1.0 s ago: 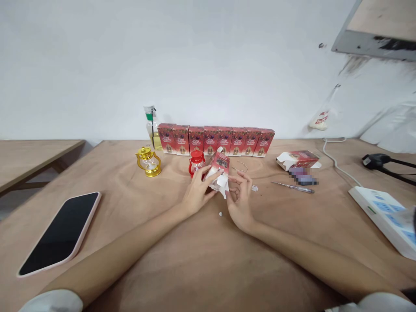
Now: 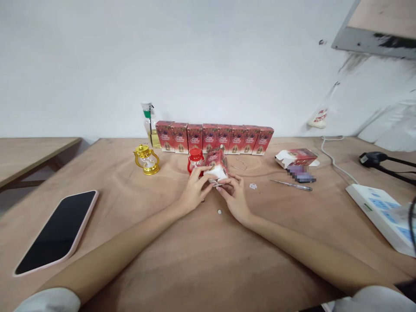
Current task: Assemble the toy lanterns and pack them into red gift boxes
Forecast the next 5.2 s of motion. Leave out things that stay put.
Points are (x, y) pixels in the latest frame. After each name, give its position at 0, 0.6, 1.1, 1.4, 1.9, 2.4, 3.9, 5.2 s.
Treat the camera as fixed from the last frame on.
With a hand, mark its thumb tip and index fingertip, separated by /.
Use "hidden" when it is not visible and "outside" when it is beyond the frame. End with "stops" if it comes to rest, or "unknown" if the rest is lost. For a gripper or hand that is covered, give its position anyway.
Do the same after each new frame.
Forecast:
left hand: (213, 183)/(216, 179) (213, 184)/(214, 165) (217, 187)/(212, 162) (218, 187)/(215, 166) (217, 186)/(218, 170) (214, 182)/(219, 173) (213, 183)/(215, 178) (214, 185)/(218, 180)
right hand: (219, 186)/(220, 184) (226, 180)/(223, 182) (225, 183)/(222, 184) (224, 183)/(230, 176) (226, 182)/(231, 174) (225, 183)/(231, 175) (222, 183)/(226, 174) (222, 185)/(223, 168)

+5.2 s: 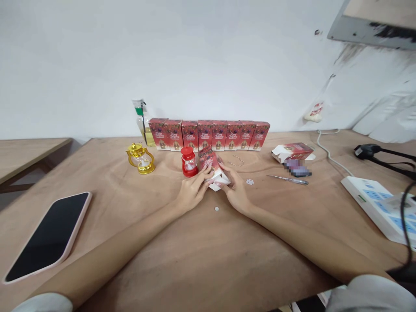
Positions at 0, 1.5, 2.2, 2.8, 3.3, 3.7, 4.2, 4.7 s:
red gift box: (213, 169) (213, 168) (210, 158) (212, 159) (212, 156) (218, 169) (232, 175) (231, 174)
left hand: (210, 183)/(214, 177) (211, 179)/(205, 172) (214, 184)/(215, 171) (208, 181)/(215, 174) (217, 192)/(199, 158) (217, 193)/(209, 166) (218, 200)/(224, 190) (212, 190)/(223, 180)
right hand: (218, 182)/(219, 165) (225, 177)/(221, 166) (216, 185)/(220, 160) (219, 181)/(220, 164) (217, 198)/(208, 185) (226, 186)/(233, 163) (242, 166)/(240, 154) (234, 173)/(238, 157)

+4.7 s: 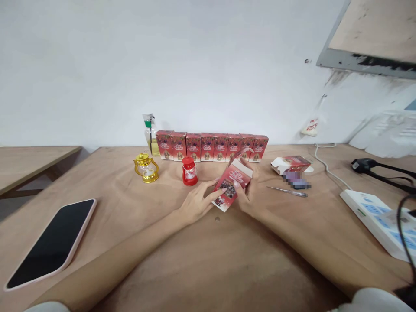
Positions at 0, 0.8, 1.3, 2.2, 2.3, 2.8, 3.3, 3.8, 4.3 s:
red gift box: (232, 185) (214, 187) (214, 186) (211, 189) stops
red toy lantern: (189, 172) (187, 169) (185, 148) (214, 162) (214, 162) (214, 165) (212, 164) (212, 167) (210, 171)
left hand: (214, 200)/(225, 190) (193, 172)/(189, 152) (190, 151)/(170, 123) (213, 171)/(220, 141) (213, 171)/(221, 140) (215, 175)/(225, 149) (212, 174)/(220, 153) (212, 172)/(219, 160) (213, 174)/(216, 169)
right hand: (235, 183)/(239, 168) (217, 192)/(211, 182) (216, 194)/(211, 182) (212, 194)/(206, 184) (212, 194)/(206, 184) (212, 193)/(206, 182) (213, 193)/(208, 181) stops

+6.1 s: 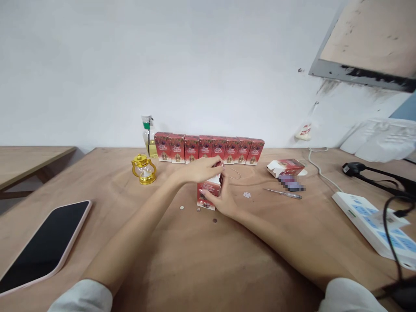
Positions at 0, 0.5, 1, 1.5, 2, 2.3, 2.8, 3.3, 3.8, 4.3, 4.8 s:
red gift box: (209, 190) (209, 191) (208, 191) (209, 190) (209, 190) (209, 192) (207, 188) (206, 193) (208, 178) (215, 158) (217, 158)
left hand: (224, 168)/(219, 174) (221, 164)/(215, 171) (220, 164)/(215, 171) (193, 159)/(196, 156) (221, 172)/(222, 167) (228, 175)/(223, 182) (216, 177)/(219, 175) (225, 180)/(231, 181) (218, 162)/(220, 150) (180, 146)/(179, 138) (188, 154)/(188, 149)
right hand: (202, 190)/(214, 167) (201, 191)/(213, 167) (201, 192)/(213, 168) (203, 191)/(213, 167) (202, 190)/(219, 163) (201, 192)/(214, 167) (199, 195)/(211, 173) (204, 196)/(202, 178) (206, 180)/(210, 164) (206, 159)/(222, 157) (231, 142)/(234, 129)

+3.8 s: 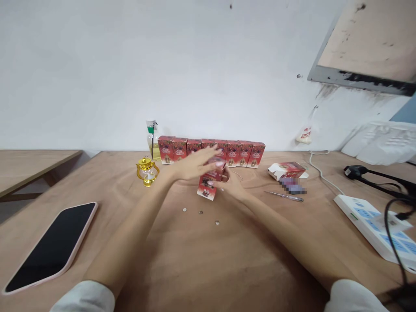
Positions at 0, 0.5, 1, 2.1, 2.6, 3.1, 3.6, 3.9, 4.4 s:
red gift box: (211, 180) (217, 161) stops
pair of red gift boxes: (228, 153) (228, 153) (228, 153) (226, 151) (227, 152) (227, 102) (144, 134) (161, 136) (170, 158)
pair of red gift boxes: (251, 154) (251, 154) (251, 154) (250, 153) (250, 154) (259, 109) (190, 143) (197, 160) (202, 160)
left hand: (221, 165)/(222, 153) (183, 150)/(182, 142) (191, 157)/(191, 152) (231, 154)/(230, 140) (234, 153)/(231, 141) (240, 106)/(234, 81) (158, 132)/(153, 114) (172, 137)/(170, 119) (179, 154)/(180, 140)
right hand: (209, 182)/(213, 166) (208, 162)/(224, 160) (233, 146)/(235, 133) (239, 153)/(242, 140) (239, 150)/(245, 141) (244, 108)/(257, 88) (172, 142)/(177, 124) (181, 161)/(186, 144) (185, 159)/(193, 145)

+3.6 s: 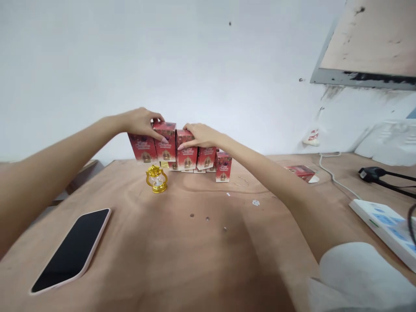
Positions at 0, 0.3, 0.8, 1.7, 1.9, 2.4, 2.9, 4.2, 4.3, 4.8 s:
red gift box: (223, 166) (223, 166) (223, 166) (230, 167) (229, 159) stops
gold toy lantern: (157, 179) (157, 179) (157, 179) (157, 179) (157, 179) (157, 179) (157, 179) (197, 186) (197, 186) (201, 191)
pair of red gift boxes: (153, 143) (169, 144) (178, 165) (176, 166) (176, 166) (178, 165) (185, 164) stops
pair of red gift boxes: (196, 150) (204, 166) (208, 166) (208, 167) (208, 167) (209, 166) hidden (213, 163) stops
small button battery: (207, 218) (207, 218) (207, 218) (207, 218) (207, 218) (207, 218) (207, 218) (208, 220) (207, 219) (205, 208)
left hand: (166, 141)/(162, 124) (180, 145)/(177, 128) (186, 161)/(186, 148) (163, 161)/(171, 162) (167, 163)/(172, 164) (176, 174)/(174, 173) (178, 161)/(181, 163) (195, 181)/(201, 184) (197, 182)/(202, 184) (196, 183)/(207, 186)
right hand: (179, 150)/(184, 133) (188, 168)/(192, 151) (192, 166)/(199, 151) (229, 171)/(229, 159) (228, 163)/(228, 154) (223, 173)/(222, 160) unknown

